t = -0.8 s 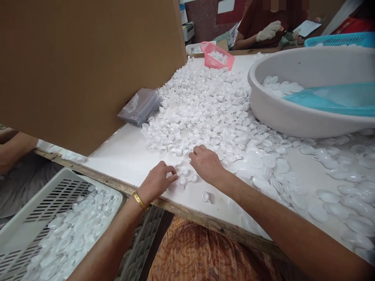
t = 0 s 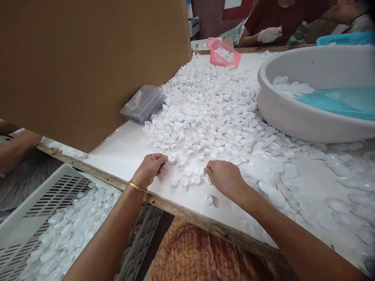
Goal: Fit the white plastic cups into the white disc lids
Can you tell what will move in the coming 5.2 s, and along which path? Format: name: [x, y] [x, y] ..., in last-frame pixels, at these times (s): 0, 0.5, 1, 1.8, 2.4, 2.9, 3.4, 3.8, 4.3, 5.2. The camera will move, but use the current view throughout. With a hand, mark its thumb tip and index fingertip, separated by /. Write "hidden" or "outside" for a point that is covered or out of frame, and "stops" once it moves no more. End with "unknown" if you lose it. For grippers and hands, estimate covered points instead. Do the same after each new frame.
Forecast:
left hand: [169, 158]/[165, 164] [166, 162]/[166, 161] [167, 162]/[167, 157] [173, 151]/[176, 150] [165, 158]/[166, 160] [166, 155]/[169, 149] [163, 162]/[168, 157] [174, 155]/[176, 151] [188, 151]/[189, 146] unknown
right hand: [209, 169]/[211, 174] [188, 156]/[189, 155] [194, 159]/[188, 154] [196, 165]/[197, 164] [179, 164]/[179, 164] [182, 150]/[179, 151] [182, 147]/[181, 147] [189, 142]/[193, 141] [192, 153]/[194, 148] [248, 206]/[243, 193]

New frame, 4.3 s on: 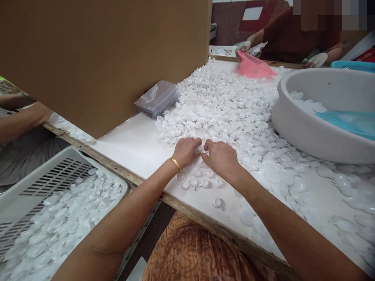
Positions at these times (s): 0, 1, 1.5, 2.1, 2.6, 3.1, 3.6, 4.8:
white disc lid: hidden hidden [267, 208] [223, 180] [186, 155] [190, 161] [185, 159] hidden
right hand: [205, 152]/[207, 148] [258, 213]/[253, 200] [271, 212]/[264, 204] [229, 173]/[228, 172] [195, 156]/[191, 152] [197, 164]/[192, 161] [193, 167]/[189, 167] [271, 191]/[273, 192]

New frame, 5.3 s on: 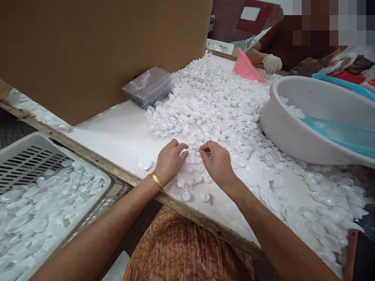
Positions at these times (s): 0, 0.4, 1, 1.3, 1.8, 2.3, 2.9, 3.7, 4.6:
white disc lid: [195, 149] [184, 147] [178, 149] [177, 149] [177, 149] [177, 146] [179, 157] hidden hidden
left hand: [188, 152]/[189, 149] [180, 149]/[182, 148] [181, 152]/[181, 148] [178, 153]/[178, 149] [178, 150]/[177, 149] [182, 149]/[181, 148] [178, 151]/[176, 143] [191, 133]/[194, 121] [172, 144]/[170, 137]
right hand: [203, 151]/[200, 152] [194, 150]/[191, 152] [186, 157]/[179, 154] [185, 160]/[177, 155] [184, 160]/[175, 155] [184, 161]/[175, 155] [188, 165]/[182, 155] [224, 165]/[218, 156] [254, 198]/[251, 198]

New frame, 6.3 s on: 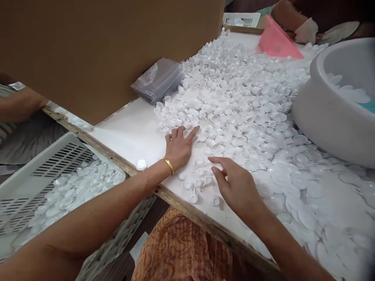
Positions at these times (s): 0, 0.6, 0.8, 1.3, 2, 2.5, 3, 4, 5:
white disc lid: [182, 160] [183, 159] [183, 159] [180, 156] [216, 172] [212, 180] [216, 182] hidden hidden
white plastic cup: hidden hidden hidden [186, 158] [219, 172] [214, 179] [216, 180] hidden hidden
white disc lid: hidden hidden hidden hidden hidden hidden hidden [256, 214] [178, 162]
left hand: [191, 140]/[197, 127] [193, 139]/[195, 125] [189, 135]/[188, 122] [187, 129]/[200, 133] [217, 136]/[233, 143] [217, 139]/[235, 145] [219, 139]/[235, 144] [165, 157]/[166, 149] [173, 160]/[174, 161]
right hand: [216, 168]/[209, 159] [243, 173]/[233, 162] [226, 180]/[216, 171] [214, 185]/[209, 172] [231, 180]/[226, 179] [225, 188]/[214, 186] [224, 184]/[219, 187] [254, 213]/[257, 218] [181, 160]/[179, 157]

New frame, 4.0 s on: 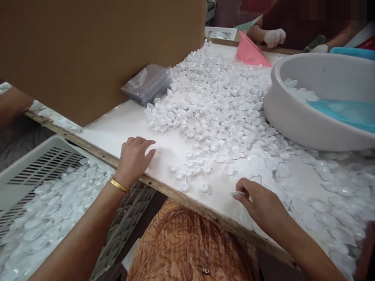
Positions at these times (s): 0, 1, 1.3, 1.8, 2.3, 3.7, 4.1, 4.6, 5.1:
white disc lid: [238, 193] [169, 157] [169, 159] hidden hidden hidden hidden hidden hidden
white disc lid: hidden hidden hidden hidden hidden [211, 161] [204, 143] [178, 146] [179, 145]
left hand: [157, 151]/[158, 145] [165, 155]/[166, 156] [164, 154]/[165, 158] [176, 132]/[177, 119] [189, 136]/[192, 124] [169, 140]/[168, 139] [194, 147]/[197, 147] [165, 139]/[172, 136] [175, 133]/[180, 129]
right hand: [236, 193]/[238, 196] [172, 154]/[170, 152] [171, 154]/[170, 153] [180, 171]/[178, 171] [194, 164]/[188, 163] [218, 160]/[216, 158] [209, 140]/[207, 138] [183, 141]/[180, 140] [181, 143]/[179, 142]

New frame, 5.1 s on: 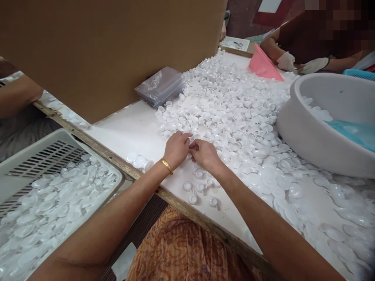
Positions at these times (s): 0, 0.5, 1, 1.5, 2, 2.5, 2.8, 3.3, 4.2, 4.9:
white disc lid: [189, 152] [189, 155] [187, 155] [180, 156] [174, 156] [166, 157] hidden hidden hidden hidden
white disc lid: hidden hidden hidden hidden hidden hidden hidden [277, 210] [202, 161] [194, 159]
left hand: [186, 140]/[191, 135] [189, 143]/[194, 129] [190, 140]/[197, 132] [193, 143]/[202, 134] [192, 141]/[198, 130] [176, 138]/[173, 132] [183, 144]/[182, 141] [186, 155]/[188, 151] [192, 158]/[194, 158] [191, 149]/[193, 147]
right hand: [191, 150]/[189, 150] [190, 153]/[188, 150] [191, 154]/[190, 151] [192, 153]/[191, 148] [191, 155]/[190, 148] [279, 189]/[277, 193] [280, 218]/[278, 207] [270, 205]/[272, 205] [207, 160]/[204, 157] [198, 158]/[195, 153]

